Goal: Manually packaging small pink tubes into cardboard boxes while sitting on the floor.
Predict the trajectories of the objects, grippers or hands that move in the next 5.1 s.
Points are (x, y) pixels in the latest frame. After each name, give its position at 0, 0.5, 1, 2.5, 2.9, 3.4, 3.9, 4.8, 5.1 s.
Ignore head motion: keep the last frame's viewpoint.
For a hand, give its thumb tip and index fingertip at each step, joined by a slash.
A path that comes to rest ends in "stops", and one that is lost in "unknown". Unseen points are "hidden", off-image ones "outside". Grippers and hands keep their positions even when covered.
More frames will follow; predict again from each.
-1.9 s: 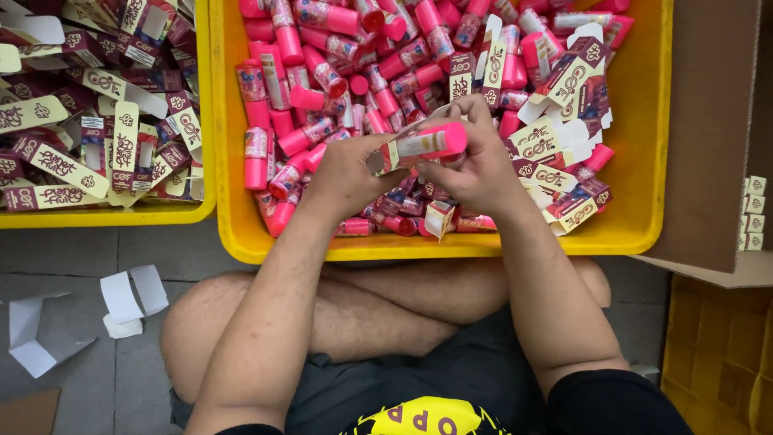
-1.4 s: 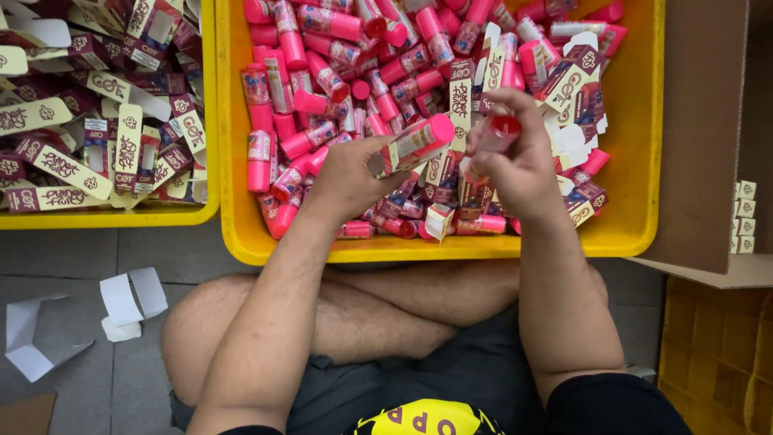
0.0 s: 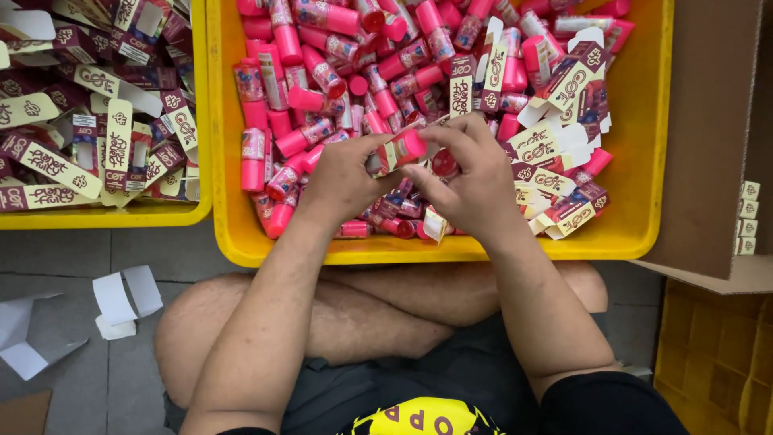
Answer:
cream and maroon carton: (384, 157) (390, 160) (390, 160) (385, 150) (372, 143) (368, 141) (369, 148) (375, 151) (372, 156)
cream and maroon carton: (423, 128) (415, 133) (418, 133) (419, 136) (415, 135) (408, 155) (411, 164) (416, 168) (415, 162)
pink tube: (406, 147) (414, 148) (402, 155) (391, 146) (379, 137) (366, 130) (365, 134) (376, 136) (371, 137)
pink tube: (444, 163) (444, 163) (439, 174) (438, 126) (430, 127) (412, 158) hidden hidden hidden
left hand: (405, 180)/(399, 146) (401, 182)/(401, 148) (403, 182)/(400, 143) (404, 174)/(397, 132) (402, 173)/(386, 134) (401, 168)/(388, 142) (410, 176)/(392, 157) (408, 179)/(397, 164) (418, 193)/(401, 162)
right hand: (406, 164)/(421, 134) (409, 158)/(420, 145) (417, 176)/(415, 144) (432, 145)/(447, 113) (463, 128)/(454, 101) (434, 142)/(416, 120) (416, 170)/(409, 152) (409, 189)/(407, 155) (413, 176)/(415, 163)

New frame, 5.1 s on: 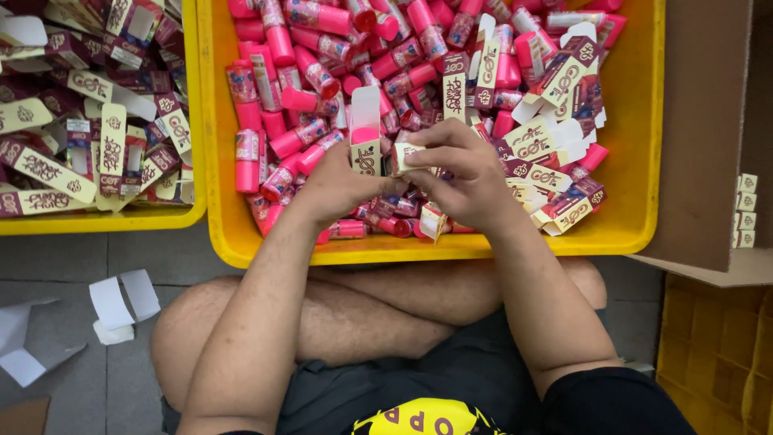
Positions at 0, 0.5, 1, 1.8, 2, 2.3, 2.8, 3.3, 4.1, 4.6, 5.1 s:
cream and maroon carton: (366, 155) (359, 155) (366, 154) (391, 180) (390, 183) (391, 180) (388, 167) (381, 162) (462, 194) hidden hidden
cream and maroon carton: (408, 160) (401, 154) (414, 148) (429, 163) (428, 163) (429, 164) (431, 168) (418, 181) (480, 179) hidden hidden
left hand: (412, 191)/(396, 160) (402, 183)/(385, 161) (402, 183)/(385, 161) (389, 162)/(406, 157) (382, 161)/(402, 157) (383, 153)/(402, 160) (414, 205)/(405, 164) (412, 201)/(402, 161) (456, 201)/(463, 156) (496, 213)/(507, 168) (474, 212)/(477, 178)
right hand: (407, 174)/(408, 160) (401, 174)/(396, 161) (410, 164)/(408, 146) (404, 168)/(416, 141) (403, 174)/(406, 124) (400, 175)/(394, 156) (398, 173)/(396, 159) (399, 185)/(382, 167) (450, 223)/(476, 146) outside unknown

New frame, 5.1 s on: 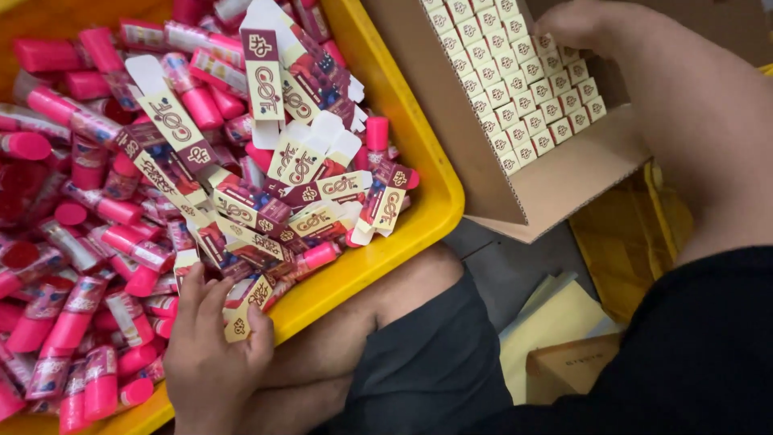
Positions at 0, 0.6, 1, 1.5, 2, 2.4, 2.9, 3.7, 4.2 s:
cream and maroon carton: hidden (550, 43) (553, 37) (540, 71) (514, 137) hidden hidden hidden hidden
cream and maroon carton: hidden hidden hidden hidden (178, 305) (47, 363) outside outside outside
cream and maroon carton: hidden hidden hidden hidden hidden (221, 242) (8, 399) outside outside
cream and maroon carton: (159, 175) (159, 175) (159, 175) (159, 175) (159, 175) (125, 238) (124, 228) (122, 214) (122, 214)
left hand: (253, 313)/(227, 283) (249, 310)/(228, 279) (253, 309)/(231, 279) (257, 305)/(230, 278) (167, 314)/(153, 297) (65, 377)/(36, 333) outside outside outside

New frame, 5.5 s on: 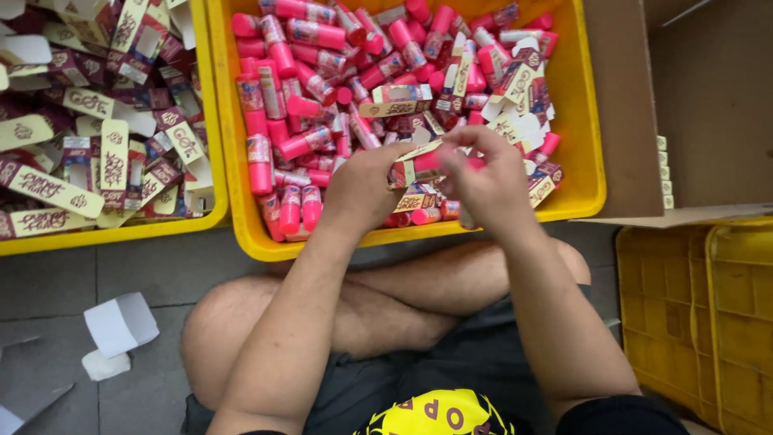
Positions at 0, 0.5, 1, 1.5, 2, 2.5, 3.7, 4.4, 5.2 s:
cream and maroon carton: (411, 169) (409, 170) (409, 172) (414, 172) (399, 161) (387, 154) (387, 163) (417, 185) (422, 185)
cream and maroon carton: hidden (442, 151) (444, 157) (450, 158) (435, 167) (440, 176) (451, 174) (478, 191) (458, 193)
pink tube: (432, 163) (415, 169) (413, 169) (418, 171) (398, 148) (382, 130) (386, 141) (425, 172) hidden
pink tube: (471, 181) (482, 166) (493, 150) (457, 155) (425, 151) hidden hidden hidden hidden
left hand: (403, 186)/(414, 150) (415, 188)/(419, 150) (424, 186)/(427, 155) (429, 190)/(429, 155) (444, 192)/(423, 155) (444, 198)/(411, 138) (434, 199)/(416, 164) (448, 223)/(427, 180) (425, 187)/(441, 176)
right hand: (443, 152)/(441, 148) (410, 178)/(422, 167) (495, 157)/(529, 121) (481, 170)/(477, 142) (446, 174)/(440, 156) (441, 190)/(445, 177) (460, 186)/(457, 181) (479, 187)/(474, 165) (429, 206)/(425, 179)

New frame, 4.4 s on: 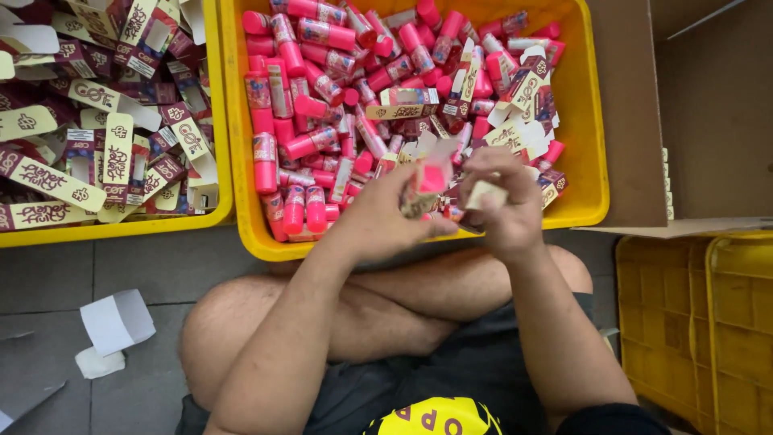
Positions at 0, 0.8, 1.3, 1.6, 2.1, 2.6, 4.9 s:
cream and maroon carton: (423, 191) (428, 192) (426, 193) (422, 187) (428, 183) (437, 197) hidden
cream and maroon carton: (484, 199) (465, 201) (473, 200) (462, 212) (492, 169) (471, 193) hidden
left hand: (455, 231)/(433, 187) (432, 194)/(447, 182) (455, 247)/(440, 176) (457, 241)/(439, 170) (454, 218)/(443, 165) (461, 222)/(458, 172) (468, 214)/(459, 187)
right hand: (486, 195)/(481, 173) (436, 213)/(432, 186) (440, 200)/(438, 191) (500, 198)/(454, 164) (529, 132)/(505, 140) (501, 200)/(453, 172) unknown

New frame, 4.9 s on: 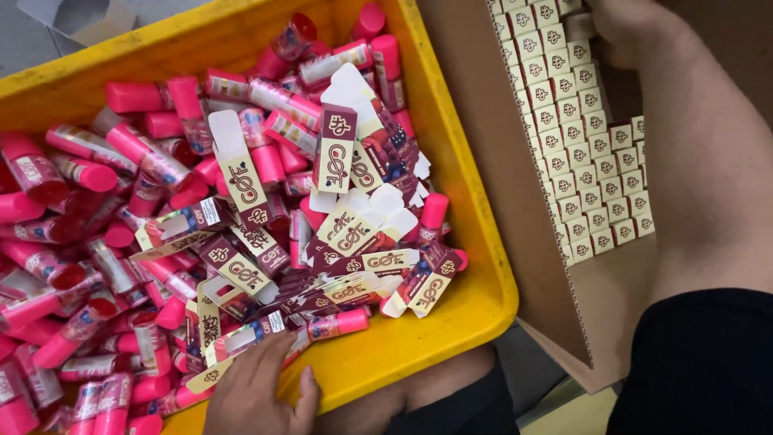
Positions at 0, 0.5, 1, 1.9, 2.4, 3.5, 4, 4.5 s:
cream and maroon carton: hidden hidden hidden (115, 404) (140, 430) outside outside outside
cream and maroon carton: (242, 179) (242, 179) (242, 179) (249, 175) (133, 422) outside outside outside
pink tube: hidden hidden hidden hidden hidden (31, 308) (44, 350) outside
left hand: (304, 376)/(289, 338) (305, 377)/(287, 336) (292, 379)/(284, 346) (40, 395)/(26, 371) (54, 401)/(38, 379) outside outside outside

